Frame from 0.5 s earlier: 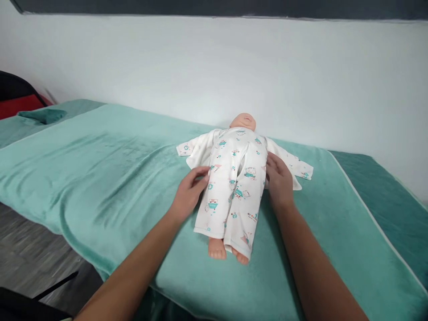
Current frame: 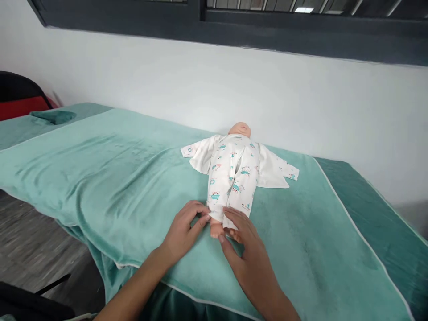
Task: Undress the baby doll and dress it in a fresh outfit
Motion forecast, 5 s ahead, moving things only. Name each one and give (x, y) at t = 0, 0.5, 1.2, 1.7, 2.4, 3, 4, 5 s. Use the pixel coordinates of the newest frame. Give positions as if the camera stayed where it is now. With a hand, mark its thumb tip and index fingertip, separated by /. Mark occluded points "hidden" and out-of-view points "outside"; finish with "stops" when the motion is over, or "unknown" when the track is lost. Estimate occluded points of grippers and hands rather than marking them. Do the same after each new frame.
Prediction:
white printed baby pants: (231, 178) (229, 183) (231, 186) (232, 186) (231, 188) (232, 185) (232, 192) (232, 195)
left hand: (208, 217)/(211, 215) (200, 229)/(208, 229) (222, 239)/(228, 225) (231, 240)/(237, 236) (213, 215)/(216, 215) (223, 172)/(224, 166) (213, 182)/(209, 187) (200, 173)/(205, 174)
right hand: (224, 232)/(223, 212) (221, 228)/(215, 232) (237, 239)/(241, 241) (245, 245)/(247, 252) (254, 222)/(252, 230) (251, 183)/(247, 180) (253, 197)/(248, 197) (272, 183)/(272, 183)

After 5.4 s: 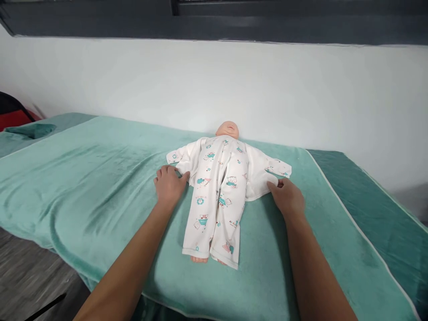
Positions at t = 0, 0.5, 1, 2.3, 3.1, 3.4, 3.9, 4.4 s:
white printed baby shirt: (252, 167) (235, 155) (225, 155) (214, 155) (222, 157) stops
left hand: (186, 173)/(178, 171) (182, 170)/(180, 172) (182, 162)/(180, 167) (225, 175)/(229, 178) (212, 167)/(204, 181) (225, 179)/(221, 167) (217, 174)/(221, 173) (221, 176)/(224, 177)
right hand: (270, 182)/(274, 185) (231, 176)/(234, 183) (228, 140)/(226, 141) (215, 146)/(218, 142) (232, 137)/(231, 140) (232, 138)/(232, 142) (233, 136)/(235, 141) (230, 137)/(231, 135)

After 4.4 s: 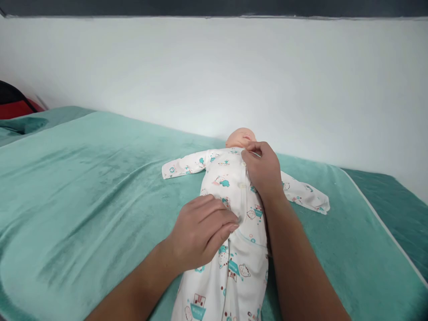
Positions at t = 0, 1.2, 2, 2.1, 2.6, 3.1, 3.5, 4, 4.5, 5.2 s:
white printed baby shirt: (235, 185) (236, 185) (239, 193) (237, 193) (236, 193) (236, 191) (236, 191) (236, 191) (237, 191) (231, 191)
left hand: (233, 224)/(238, 225) (222, 209)/(225, 218) (244, 147)/(245, 153) (243, 150)/(245, 154) (243, 149)/(244, 153) (246, 147)/(245, 151) (245, 148)/(244, 148) (246, 151)/(243, 146) (240, 152)/(243, 150) (239, 161)/(234, 167)
right hand: (247, 153)/(248, 150) (247, 151)/(242, 148) (247, 157)/(252, 160) (244, 159)/(251, 162) (248, 160)/(251, 161) (251, 150)/(253, 154) (247, 150)/(246, 152) (243, 157)/(244, 152) (246, 158)/(247, 150) (243, 178)/(247, 180)

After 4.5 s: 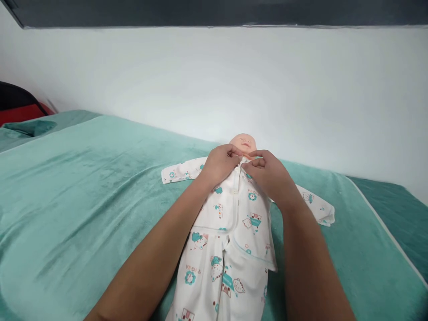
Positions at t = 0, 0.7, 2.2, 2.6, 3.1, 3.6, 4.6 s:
left hand: (240, 158)/(243, 156) (239, 169)/(233, 174) (239, 171)/(236, 170) (238, 172)/(235, 171) (239, 175)/(236, 169) (238, 175)/(235, 167) (233, 180)/(233, 178)
right hand: (246, 165)/(247, 157) (242, 185)/(246, 188) (235, 176)/(240, 175) (234, 179)/(238, 177) (234, 182)/(238, 180) (229, 182)/(235, 169) (227, 188)/(234, 170)

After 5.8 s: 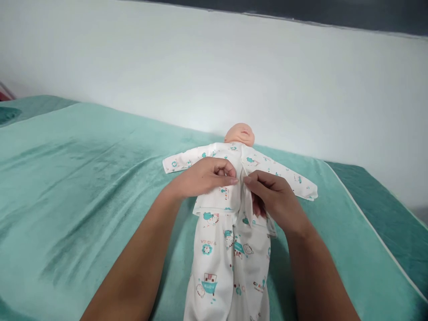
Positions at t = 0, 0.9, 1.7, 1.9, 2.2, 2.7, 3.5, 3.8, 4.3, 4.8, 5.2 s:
left hand: (240, 181)/(233, 183) (243, 183)/(237, 191) (243, 185)/(237, 190) (243, 184)/(236, 190) (238, 186)/(235, 190) (233, 195)/(231, 202) (196, 165)/(204, 147) (176, 167)/(173, 152) (162, 165)/(165, 149) (154, 157)/(159, 142) (158, 159)/(162, 153)
right hand: (243, 175)/(253, 195) (244, 169)/(248, 186) (244, 169)/(241, 178) (243, 171)/(239, 178) (242, 173)/(235, 179) (251, 170)/(243, 173) (258, 165)/(253, 155) (278, 182)/(280, 170) (305, 191)/(307, 187) (313, 192)/(311, 186) (314, 191)/(310, 180)

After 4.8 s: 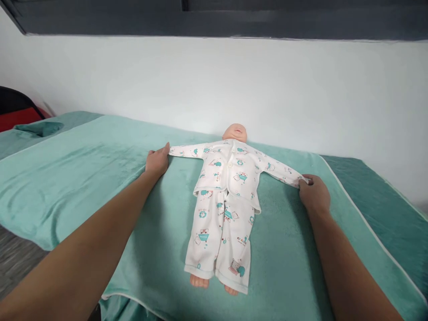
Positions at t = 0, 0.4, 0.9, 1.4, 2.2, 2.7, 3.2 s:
left hand: (164, 155)/(169, 143) (168, 157)/(171, 152) (168, 163)/(166, 160) (165, 164)/(163, 162) (168, 164)/(164, 163) (165, 163)/(164, 164) (164, 162)/(164, 164)
right hand: (302, 181)/(302, 176) (301, 179)/(299, 170) (243, 147)/(237, 145) (238, 146)/(232, 143) (239, 147)/(233, 145) (239, 147)/(233, 142) (240, 147)/(236, 141)

